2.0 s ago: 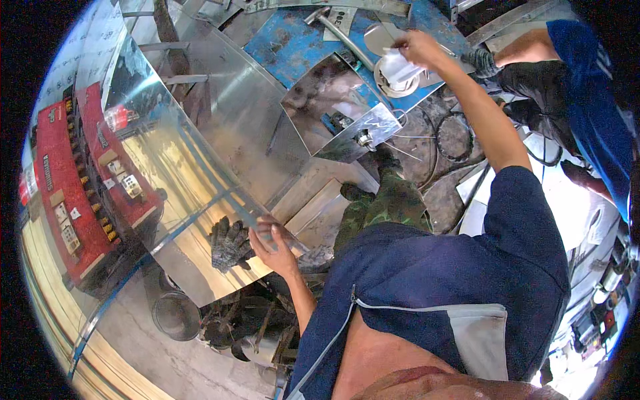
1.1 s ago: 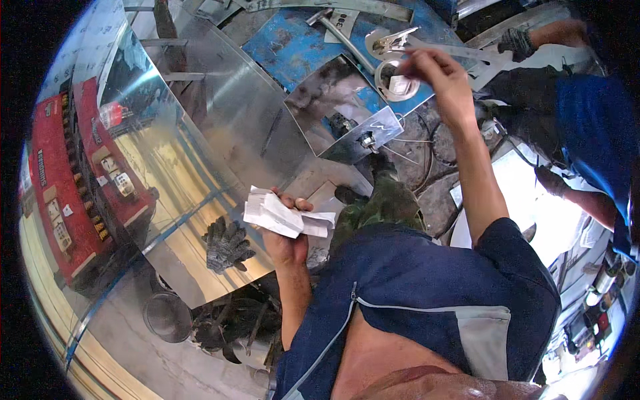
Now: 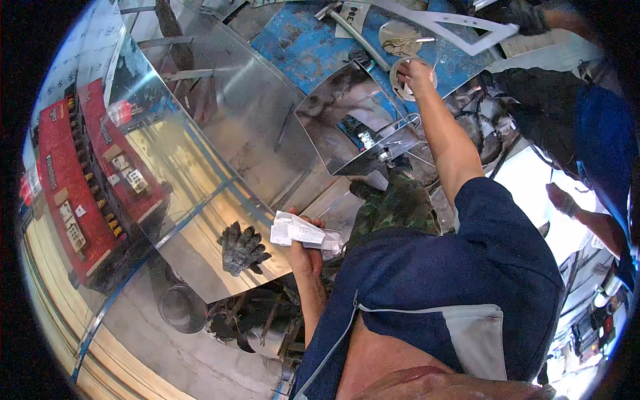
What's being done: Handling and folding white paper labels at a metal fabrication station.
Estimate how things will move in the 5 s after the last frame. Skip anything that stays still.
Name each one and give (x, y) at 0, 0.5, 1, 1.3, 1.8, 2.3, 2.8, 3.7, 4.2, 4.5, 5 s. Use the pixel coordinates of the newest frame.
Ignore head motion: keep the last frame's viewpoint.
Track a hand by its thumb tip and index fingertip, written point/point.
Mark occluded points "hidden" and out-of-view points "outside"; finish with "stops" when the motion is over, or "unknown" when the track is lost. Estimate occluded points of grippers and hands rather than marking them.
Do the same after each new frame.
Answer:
stack of white paper slips: (301, 233) (304, 227) (309, 209) (297, 215) (275, 261) (251, 277) (257, 273) (270, 268) (270, 268) (275, 267) (277, 266)
single white paper slip: hidden hidden (430, 52) (297, 178) (267, 248) (247, 259) (268, 257) hidden hidden hidden hidden
left hand: (291, 226)/(294, 209) (296, 221)/(296, 205) (303, 206)/(295, 191) (290, 210)/(283, 199) (269, 259)/(265, 248) (253, 273)/(248, 265) (251, 278)/(247, 268) (260, 270)/(262, 255) (257, 270)/(258, 255) (260, 268)/(263, 252) (266, 272)/(267, 256)
right hand: (409, 62)/(408, 58) (410, 63)/(408, 63) (461, 79)/(451, 73) (336, 229)/(332, 228) (280, 268)/(281, 265) (265, 284)/(248, 275) (269, 265)/(272, 256) (272, 271)/(278, 263) (279, 271)/(283, 261) (267, 264)/(274, 256) (286, 269)/(288, 259)

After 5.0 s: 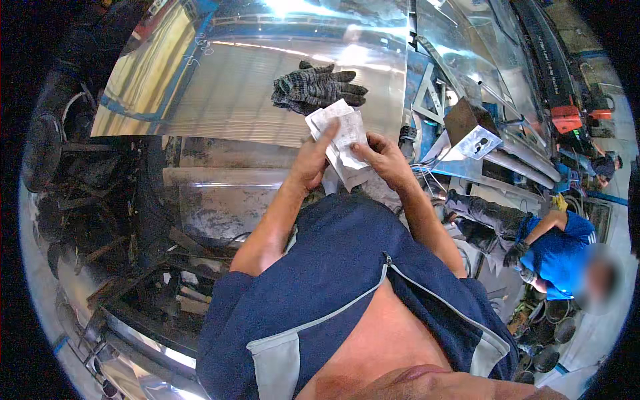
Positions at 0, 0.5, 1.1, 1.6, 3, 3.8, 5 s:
stack of white paper slips: (340, 137) (317, 122) (359, 122) (355, 128) (341, 115) (342, 117) (330, 119)
left hand: (338, 126)/(343, 120) (322, 121)/(319, 113) (339, 127)/(340, 121) (339, 130)/(333, 121) (324, 114)/(325, 107) (334, 122)/(328, 112) (320, 116)/(318, 110)
right hand: (355, 147)/(350, 145) (367, 149)/(364, 150) (375, 126)/(370, 121) (374, 127)/(369, 119) (354, 122)/(351, 118) (359, 121)/(359, 115) (346, 142)/(353, 135)

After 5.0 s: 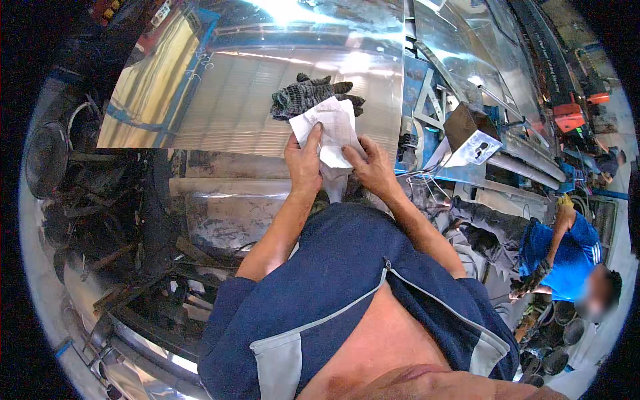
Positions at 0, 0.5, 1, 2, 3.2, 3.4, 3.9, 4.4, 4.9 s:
stack of white paper slips: (328, 130) (332, 133) (333, 132) (338, 152) (341, 152) (341, 152) (340, 159) (339, 157) (333, 155)
left hand: (318, 128)/(316, 121) (323, 129)/(320, 122) (322, 129)/(320, 122) (333, 152)/(332, 142) (323, 153)/(320, 142) (323, 153)/(321, 143) (317, 160)/(323, 147) (317, 153)/(319, 152) (315, 156)/(316, 153)
right hand: (344, 152)/(352, 145) (341, 154)/(345, 155) (347, 143)/(354, 143) (351, 154)/(355, 141) (364, 154)/(360, 149) (364, 150)/(361, 142) (366, 157)/(355, 146) (371, 155)/(357, 147) (361, 147)/(351, 147)

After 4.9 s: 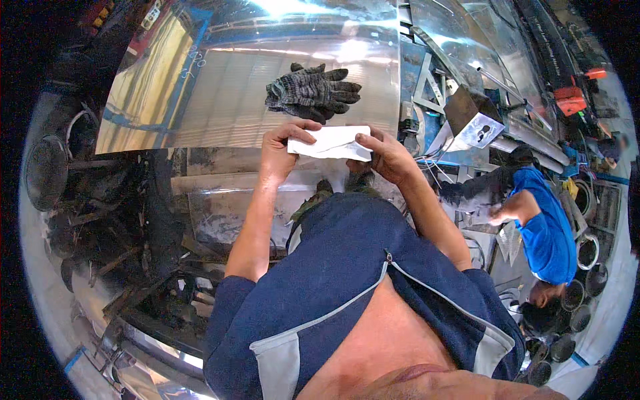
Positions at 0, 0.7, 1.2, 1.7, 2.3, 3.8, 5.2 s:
stack of white paper slips: (331, 143) (342, 155) (349, 132) (345, 144) (332, 130) (333, 102) (346, 96)
left hand: (313, 145)/(313, 142) (311, 159)/(321, 142) (332, 134)/(333, 133) (332, 139)/(333, 138) (316, 137)/(315, 128) (300, 168)/(297, 165) (302, 188)/(295, 183)
right hand: (360, 134)/(350, 134) (360, 135)/(354, 130) (353, 131)/(348, 132) (349, 141)/(348, 137) (356, 142)/(354, 139) (344, 109)/(341, 115) (357, 104)/(351, 110)

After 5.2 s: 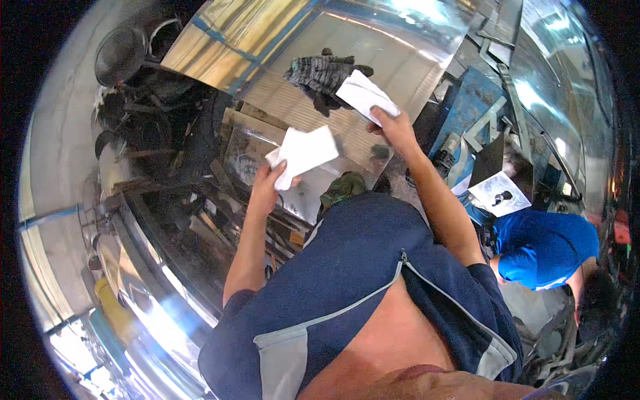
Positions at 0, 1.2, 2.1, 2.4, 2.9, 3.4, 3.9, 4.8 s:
stack of white paper slips: (367, 97) (404, 95) (393, 103) (391, 104) (409, 104) (405, 101) (396, 96) (401, 84)
bundle of folded white papers: (304, 153) (363, 125) (365, 140) (363, 139) (363, 141) (365, 140) (363, 133) (364, 118)
left hand: (283, 164)/(286, 157) (335, 142)/(332, 132) (344, 150)/(346, 140) (341, 146)/(345, 135) (339, 145)/(343, 135) (341, 148)/(344, 138) (341, 145)/(346, 136) (344, 124)/(342, 114)
right hand: (373, 108)/(370, 113) (409, 107)/(406, 107) (399, 113)/(397, 115) (396, 116)/(395, 120) (414, 118)/(407, 122) (412, 116)/(405, 121) (403, 111)/(396, 116) (407, 98)/(399, 100)

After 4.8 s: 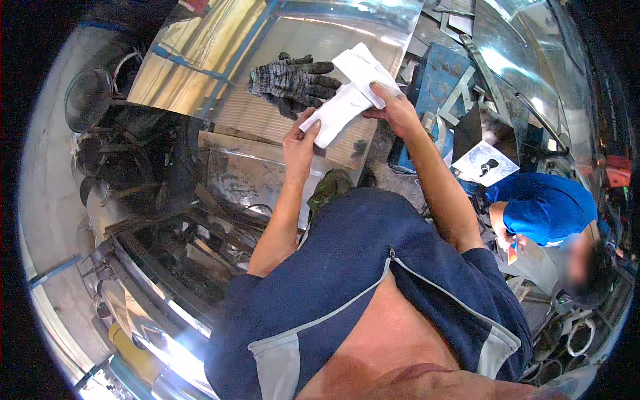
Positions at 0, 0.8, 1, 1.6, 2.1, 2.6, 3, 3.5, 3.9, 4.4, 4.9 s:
stack of white paper slips: (366, 73) (350, 69) (353, 65) (351, 69) (336, 71) (333, 74) (339, 72) (355, 85) (356, 89) (356, 79) (357, 78)
bundle of folded white papers: (335, 113) (342, 125) (340, 123) (333, 112) (326, 113) (328, 113) (328, 113) (329, 118) (331, 120) (332, 117) (323, 110)
left hand: (316, 123)/(312, 113) (330, 141)/(327, 135) (325, 135)/(320, 131) (316, 119)/(310, 112) (317, 123)/(312, 116) (317, 126)/(313, 116) (320, 128)/(315, 117) (309, 128)/(310, 115) (326, 136)/(324, 120) (333, 137)/(334, 130) (275, 113)/(291, 127)
right hand: (375, 85)/(368, 88) (361, 82)/(355, 87) (364, 77)/(356, 78) (362, 83)/(356, 83) (347, 85)/(343, 86) (344, 87)/(342, 91) (350, 86)/(346, 87) (364, 99)/(358, 100) (363, 105)/(362, 108) (363, 93)/(356, 97) (365, 90)/(354, 93)

